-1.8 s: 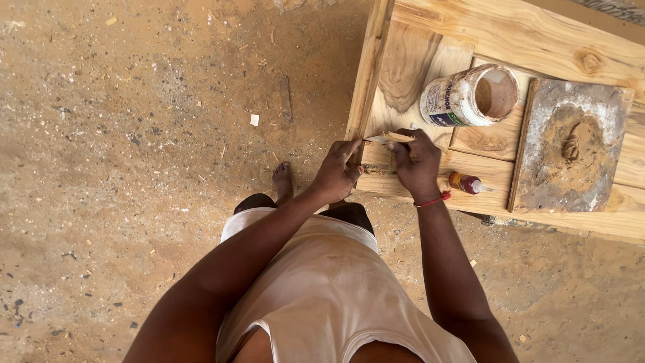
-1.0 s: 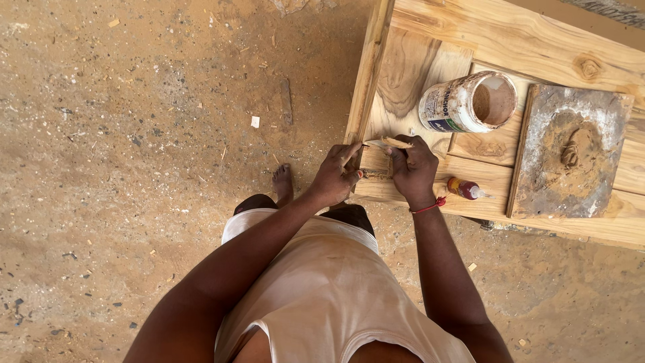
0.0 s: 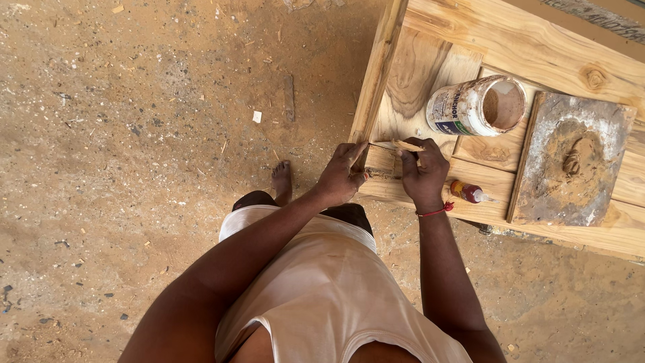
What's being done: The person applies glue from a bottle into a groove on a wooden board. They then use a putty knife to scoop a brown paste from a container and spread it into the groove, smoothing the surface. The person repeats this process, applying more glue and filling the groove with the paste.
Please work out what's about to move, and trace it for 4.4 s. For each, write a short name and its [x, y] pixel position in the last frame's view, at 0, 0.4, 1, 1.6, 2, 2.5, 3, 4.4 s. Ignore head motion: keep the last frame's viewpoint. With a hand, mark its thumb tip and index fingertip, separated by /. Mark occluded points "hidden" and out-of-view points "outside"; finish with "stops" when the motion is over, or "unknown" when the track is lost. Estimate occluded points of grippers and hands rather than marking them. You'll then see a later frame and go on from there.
right hand: [398, 148]/[397, 144] [401, 147]/[404, 142] [397, 147]/[400, 142] [398, 146]/[400, 141] [395, 148]/[396, 143] [405, 158]/[413, 157] [399, 147]/[409, 154] [399, 147]/[401, 142]

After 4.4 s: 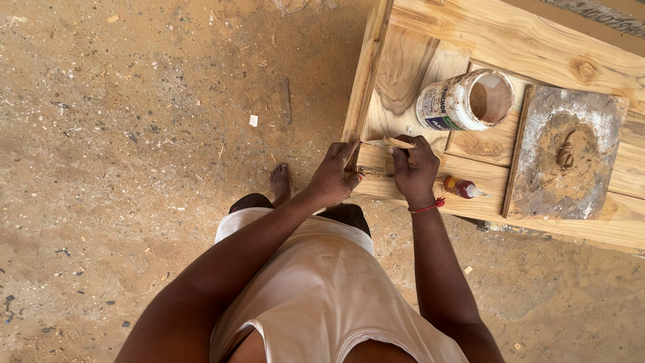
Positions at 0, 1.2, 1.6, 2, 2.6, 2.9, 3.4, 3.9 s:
putty knife with paste-coated metal blade: [390, 142] [402, 152] [401, 144] [403, 146] [400, 155] [407, 145] [407, 148] [399, 151]
right hand: [392, 146]/[394, 142] [401, 154]/[403, 147] [401, 147]/[405, 141] [403, 148]/[405, 143] [398, 154]/[400, 150] [407, 148]/[411, 145] [404, 150]/[409, 145] [397, 151]/[397, 151]

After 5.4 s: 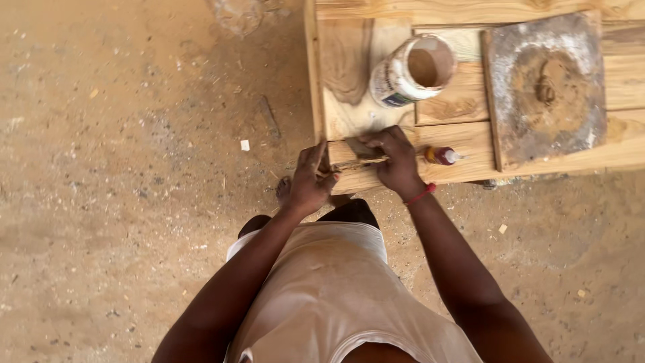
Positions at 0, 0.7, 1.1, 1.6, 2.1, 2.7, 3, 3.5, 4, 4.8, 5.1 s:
putty knife with paste-coated metal blade: [366, 151] [373, 127] [354, 151] [349, 131] [348, 140] [351, 141] [353, 142] [374, 144] [346, 142] [358, 147] [367, 146]
left hand: [334, 177]/[322, 140] [335, 175]/[322, 140] [334, 175]/[321, 139] [333, 176]/[320, 140] [332, 176]/[318, 139] [331, 176]/[318, 140] [331, 176]/[318, 140] [330, 172]/[320, 144] [310, 158]/[311, 145] [287, 168]/[295, 174] [288, 179]/[294, 183]
right hand: [371, 152]/[369, 143] [372, 131]/[376, 126] [362, 147]/[357, 143] [349, 138]/[359, 139] [352, 139]/[348, 135] [354, 142]/[351, 136] [362, 143]/[355, 134] [369, 147]/[374, 141] [347, 148]/[358, 148] [363, 143]/[359, 140] [366, 147]/[366, 141]

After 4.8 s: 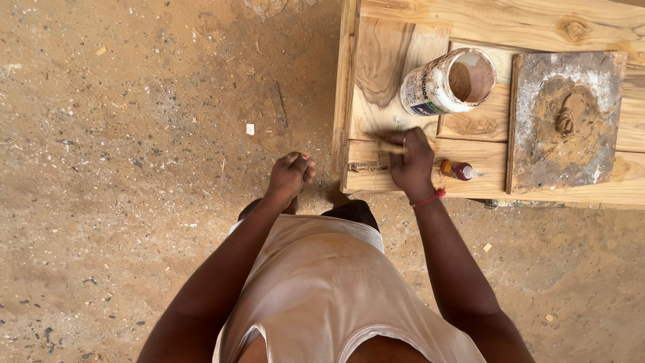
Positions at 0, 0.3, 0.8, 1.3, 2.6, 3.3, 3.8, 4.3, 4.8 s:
putty knife with paste-coated metal blade: [386, 144] [396, 144] [399, 150] [406, 173] [398, 169] [390, 168] [386, 168] [415, 173] [412, 175]
left hand: [305, 156]/[312, 163] [303, 167]/[308, 172] [299, 178]/[301, 181] [301, 182]/[301, 183] [297, 185]/[297, 189] [344, 177]/[341, 168] [350, 180]/[343, 168] [367, 173]/[370, 162] [364, 155]/[365, 153]
right hand: [391, 141]/[389, 138] [395, 145]/[396, 140] [397, 154]/[404, 148] [401, 171]/[402, 166] [392, 175]/[403, 192] [385, 177]/[388, 179] [381, 176]/[389, 172] [409, 180]/[415, 185] [405, 184]/[414, 195]

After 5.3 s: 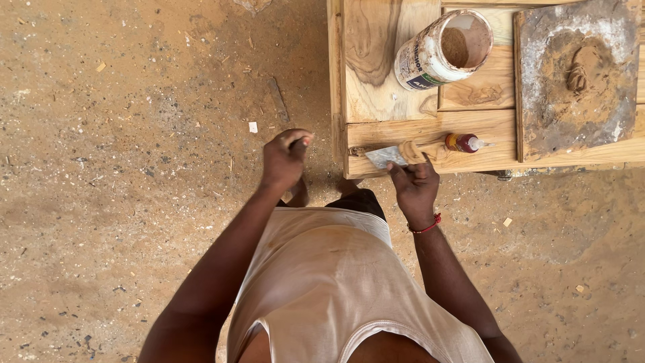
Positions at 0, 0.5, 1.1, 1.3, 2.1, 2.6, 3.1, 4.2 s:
putty knife with paste-coated metal blade: [395, 155] [413, 151] [423, 156] [417, 157] [393, 145] [407, 140] [401, 137] [413, 140]
left hand: [304, 142]/[310, 141] [360, 156]/[364, 151] [365, 149]/[370, 140] [349, 144]/[356, 143] [310, 170]/[308, 165] [306, 177]/[303, 172] [301, 181]/[299, 179] [292, 186]/[290, 183]
right hand: [390, 163]/[397, 162] [410, 160]/[422, 166] [416, 168]/[423, 173] [410, 166]/[414, 163] [393, 151]/[398, 141] [407, 146]/[412, 142] [400, 146]/[414, 150] [412, 145]/[415, 142]

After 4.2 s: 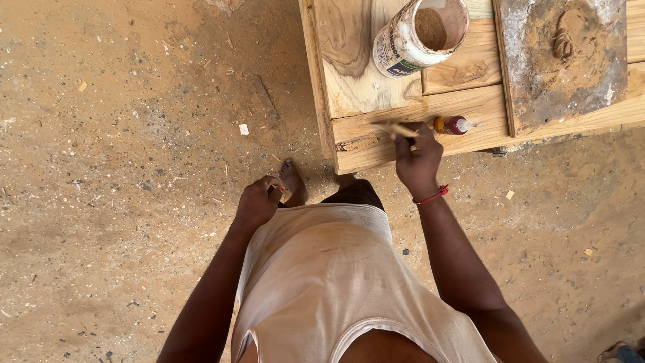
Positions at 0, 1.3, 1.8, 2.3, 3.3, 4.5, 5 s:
putty knife with paste-coated metal blade: [395, 129] [393, 135] [388, 134] [387, 140] [443, 173] [439, 169] [439, 169]
left hand: [281, 188]/[279, 185] [273, 193]/[270, 190] [272, 193]/[269, 190] [276, 190]/[275, 186] [371, 198]/[376, 155] [393, 194]/[399, 147] [338, 183]/[311, 143]
right hand: [395, 134]/[397, 130] [392, 137]/[392, 133] [389, 137]/[385, 131] [389, 141]/[384, 134] [435, 178]/[439, 172] [432, 176]/[437, 166] [433, 176]/[438, 163]

